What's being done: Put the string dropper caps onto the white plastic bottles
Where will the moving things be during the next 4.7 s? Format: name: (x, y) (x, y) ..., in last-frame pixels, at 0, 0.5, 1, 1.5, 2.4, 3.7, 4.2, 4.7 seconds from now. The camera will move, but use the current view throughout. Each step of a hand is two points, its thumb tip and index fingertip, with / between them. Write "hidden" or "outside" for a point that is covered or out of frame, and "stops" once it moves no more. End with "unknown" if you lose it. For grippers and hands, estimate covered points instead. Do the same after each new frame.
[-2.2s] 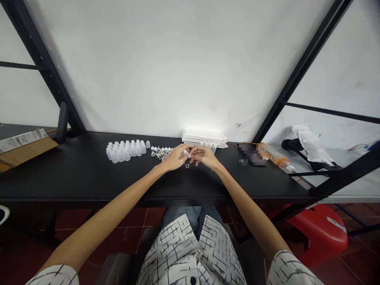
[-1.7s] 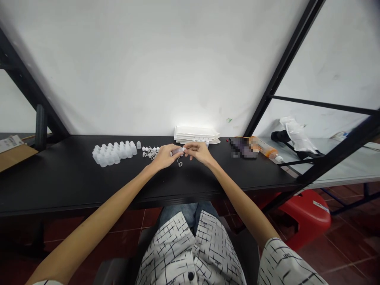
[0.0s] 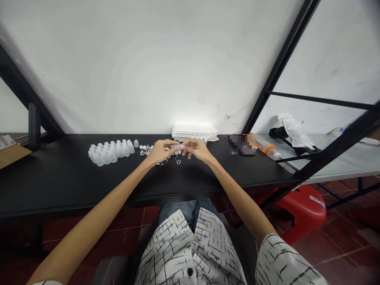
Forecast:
left hand: (181, 148)/(181, 145) (180, 150)/(182, 147) (181, 152)/(182, 148) (180, 153)/(183, 151) (179, 150)/(181, 149) (179, 145)/(180, 143) (178, 144)/(174, 146) (175, 141)/(175, 145)
right hand: (182, 148)/(182, 147) (182, 150)/(180, 149) (181, 151)/(182, 150) (181, 153)/(183, 152) (180, 150)/(181, 148) (190, 134)/(188, 142) (183, 152)/(179, 149) (183, 155)/(183, 156)

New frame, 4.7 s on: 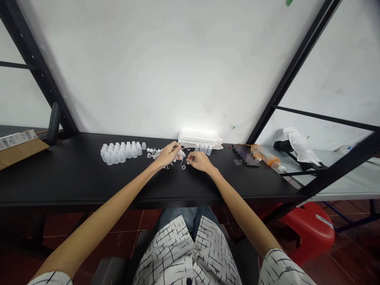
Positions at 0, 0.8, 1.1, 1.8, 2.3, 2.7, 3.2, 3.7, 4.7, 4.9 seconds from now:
white dropper cap: (188, 160) (189, 162) (187, 156) (183, 156) stops
right hand: (188, 160)/(188, 161) (190, 165)/(189, 164) (186, 158)/(185, 156) (183, 160)/(183, 159) (185, 152)/(184, 156) (183, 156)/(185, 162) (183, 156)/(186, 165) (181, 158)/(185, 165) (181, 159)/(184, 164) (185, 154)/(186, 156)

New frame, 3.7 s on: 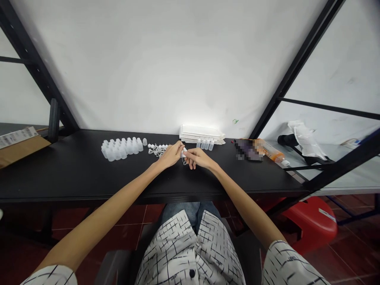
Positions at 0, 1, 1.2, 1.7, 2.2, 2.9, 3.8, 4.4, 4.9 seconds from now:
right hand: (182, 153)/(186, 161) (183, 155)/(185, 160) (187, 149)/(188, 151) (187, 148)/(189, 149) (197, 143)/(197, 144) (194, 144)/(193, 145) (191, 146)/(191, 147) (191, 147)/(191, 149) (189, 148)/(189, 151)

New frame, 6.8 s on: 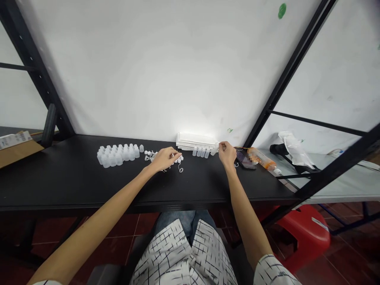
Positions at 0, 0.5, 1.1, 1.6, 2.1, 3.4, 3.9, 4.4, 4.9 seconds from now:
small translucent white plastic bottle: hidden hidden hidden hidden hidden (131, 150) (160, 144) (168, 151) (170, 152)
white plastic cap string with ring: (180, 169) (180, 169) (180, 169) (180, 169) (180, 169) (180, 169) (180, 169) (179, 168) (182, 160)
left hand: (181, 153)/(179, 159) (181, 154)/(178, 159) (180, 156)/(178, 160) (181, 156)/(178, 160) (178, 153)/(176, 157) (134, 150)/(132, 150) (163, 137)/(164, 138) (175, 149)/(175, 148) (175, 149)/(176, 151)
right hand: (222, 145)/(219, 145) (218, 149)/(216, 148) (218, 149)/(216, 148) (215, 148)/(213, 148) (215, 148)/(213, 147) (216, 146)/(214, 147) (182, 152)/(180, 153) (178, 172)/(183, 172) (182, 161)/(182, 163)

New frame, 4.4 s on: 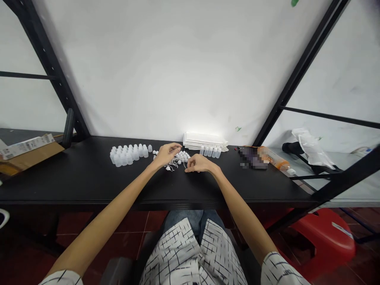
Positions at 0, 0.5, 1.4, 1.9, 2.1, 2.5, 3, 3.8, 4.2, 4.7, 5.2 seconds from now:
small translucent white plastic bottle: (175, 150) (177, 152) (182, 156) stops
white plastic cap string with ring: (186, 168) (189, 160) (188, 153) stops
left hand: (182, 148)/(182, 148) (182, 149)/(183, 151) (188, 157)/(190, 157) (190, 157)/(191, 153) (189, 157)/(190, 153) (189, 154)/(189, 154) (187, 151)/(187, 155) (187, 155)/(188, 153) stops
right hand: (185, 172)/(190, 171) (189, 161)/(189, 163) (189, 151)/(188, 154) (188, 153)/(188, 155) (188, 154)/(188, 154) (186, 156)/(186, 154) (186, 156)/(186, 154) (186, 155)/(186, 154) (189, 152)/(187, 152) (188, 152)/(188, 152) (186, 156)/(187, 154)

